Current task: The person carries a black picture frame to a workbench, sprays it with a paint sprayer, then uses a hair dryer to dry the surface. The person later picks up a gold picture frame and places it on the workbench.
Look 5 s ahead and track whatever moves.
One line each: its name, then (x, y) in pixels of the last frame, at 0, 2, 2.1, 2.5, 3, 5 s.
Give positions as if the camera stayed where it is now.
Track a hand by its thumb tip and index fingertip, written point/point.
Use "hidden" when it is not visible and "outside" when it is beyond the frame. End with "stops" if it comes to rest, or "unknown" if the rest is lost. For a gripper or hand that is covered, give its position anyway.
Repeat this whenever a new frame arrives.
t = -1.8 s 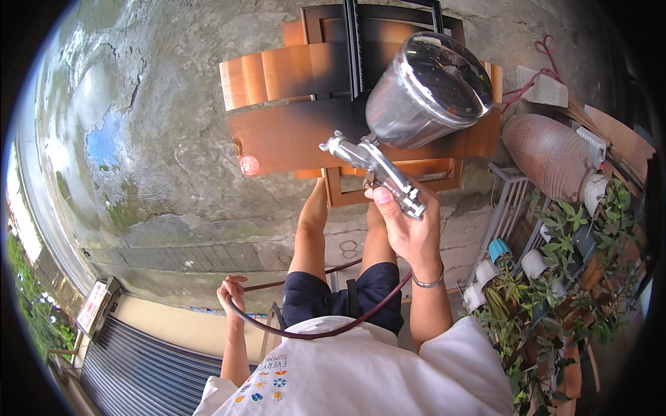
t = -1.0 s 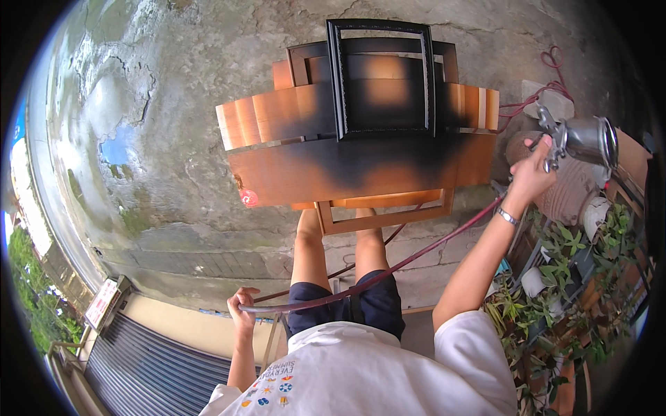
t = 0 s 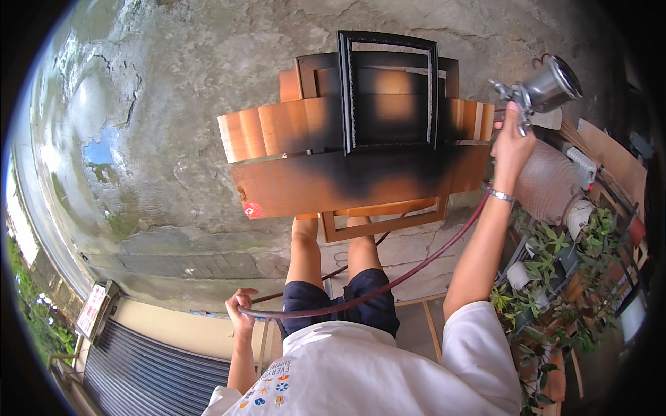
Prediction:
silver paint spray gun: (536, 94) hidden hidden hidden hidden (204, 81)
red air hose: (385, 288) (597, 203) (610, 180) hidden hidden outside
left hand: (240, 292)/(246, 306) (471, 229)/(465, 233) (485, 214)/(478, 220) (521, 131)/(516, 146) (526, 9)/(528, 18) unknown

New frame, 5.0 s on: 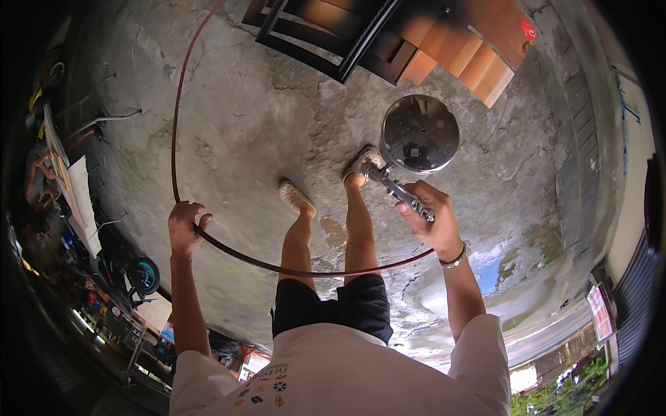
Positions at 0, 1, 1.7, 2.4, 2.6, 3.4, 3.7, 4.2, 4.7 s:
silver paint spray gun: (411, 153) (417, 50) hidden (299, 40) outside outside outside hidden hidden
red air hose: (281, 270) (285, 268) (258, 201) (239, 264) (239, 246) (228, 254) (219, 244) (248, 203) (137, 125)
left hand: (211, 213)/(201, 211) (203, 203)/(198, 202) (175, 198)/(171, 195) (159, 193)/(158, 192) (163, 191)/(161, 189) (165, 189)/(162, 191) (159, 183)/(157, 185) (174, 185)/(172, 180) (104, 85)/(103, 82)
right hand: (400, 197)/(409, 188) (400, 120)/(420, 128) outside (289, 100)/(307, 95) (327, 2)/(351, 10) (250, 57)/(275, 56) (261, 24)/(290, 25) unknown

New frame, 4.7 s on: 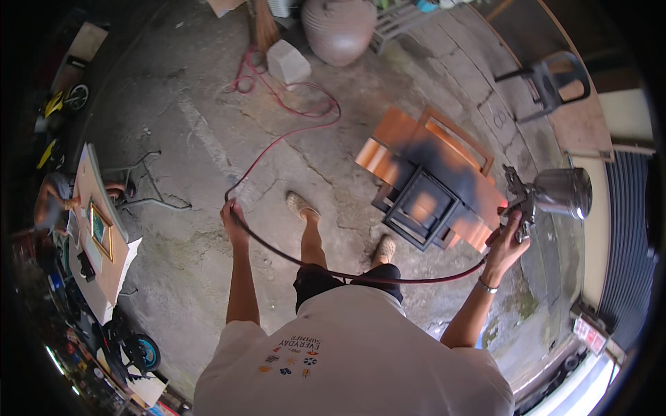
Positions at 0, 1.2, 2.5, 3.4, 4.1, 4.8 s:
silver paint spray gun: (546, 194) hidden outside hidden hidden hidden
red air hose: (323, 270) (157, 6) (190, 22) (258, 73) stops
left hand: (237, 205)/(232, 199) (183, 101)/(182, 101) (180, 115)/(186, 119) (176, 113)/(180, 118) (215, 83)/(216, 89) (382, 190)/(380, 192)

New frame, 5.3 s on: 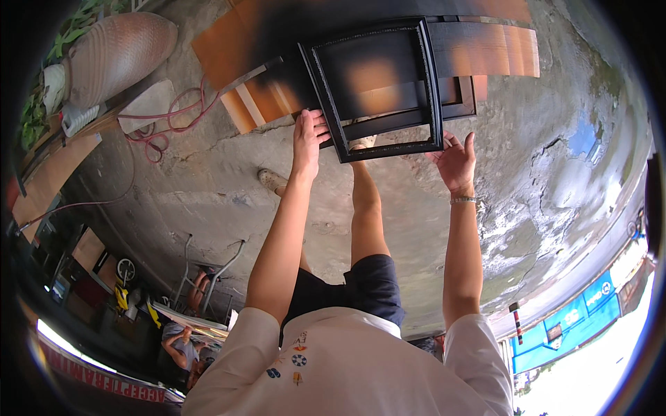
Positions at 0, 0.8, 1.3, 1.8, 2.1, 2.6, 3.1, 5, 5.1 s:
black picture frame: (375, 88) (367, 98) (332, 115) (162, 268) (124, 308) (114, 306) (101, 299) (50, 253) (50, 251)
left hand: (305, 109)/(322, 111) (284, 109)/(321, 99) (251, 151)/(299, 129) (164, 287)/(182, 255) (141, 325)/(139, 300) (137, 322)/(131, 304) (119, 317)/(114, 303) (51, 252)/(52, 250) (52, 250)/(53, 248)
right hand: (473, 134)/(442, 132) (486, 92)/(438, 93) (472, 96)/(425, 100) (235, 166)/(219, 189) (93, 268)/(114, 267) (81, 277)/(96, 281) (79, 271)/(90, 276) (54, 222)/(57, 222) (52, 219)/(55, 219)

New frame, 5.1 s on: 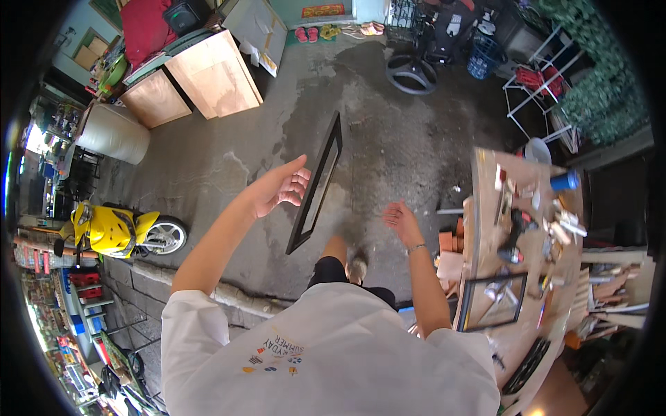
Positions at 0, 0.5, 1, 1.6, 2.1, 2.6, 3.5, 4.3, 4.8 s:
black picture frame: (317, 184) (327, 43) outside outside outside outside outside outside outside
left hand: (302, 155)/(308, 180) (317, 28)/(320, 45) outside outside outside outside outside outside outside
right hand: (402, 199)/(388, 206) (430, 153)/(428, 162) (400, 43)/(401, 49) outside outside outside outside outside outside

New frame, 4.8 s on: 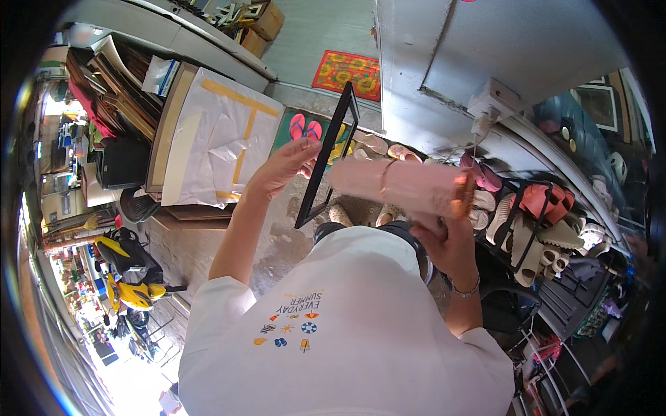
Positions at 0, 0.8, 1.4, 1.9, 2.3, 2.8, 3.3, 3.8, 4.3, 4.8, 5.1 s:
black picture frame: (329, 154) (309, 162) (301, 165) (290, 166) (288, 169) (286, 166) (282, 168) (279, 170) (278, 172) (269, 172) (267, 178)
pink hair dryer: (404, 187) (372, 193) (398, 155) (369, 162) (370, 154) (370, 168) (352, 186) (360, 178) (374, 165) (363, 144) (365, 110)
left hand: (319, 143)/(324, 155) (302, 154)/(306, 161) (292, 157)/(297, 166) (281, 156)/(286, 167) (280, 161)/(286, 167) (279, 159)/(285, 163) (268, 155)/(277, 163) (272, 162)/(279, 168) (270, 161)/(279, 168) (261, 166)/(267, 172) (254, 173)/(259, 181)
right hand: (416, 225)/(430, 199) (389, 232)/(404, 205) (384, 206)/(408, 184) (370, 211)/(389, 182) (371, 202)/(389, 178) (371, 217)/(389, 192) (364, 228)/(378, 200) (366, 225)/(381, 199) (374, 218)/(391, 191) (360, 197)/(377, 171) (363, 158)/(372, 142)

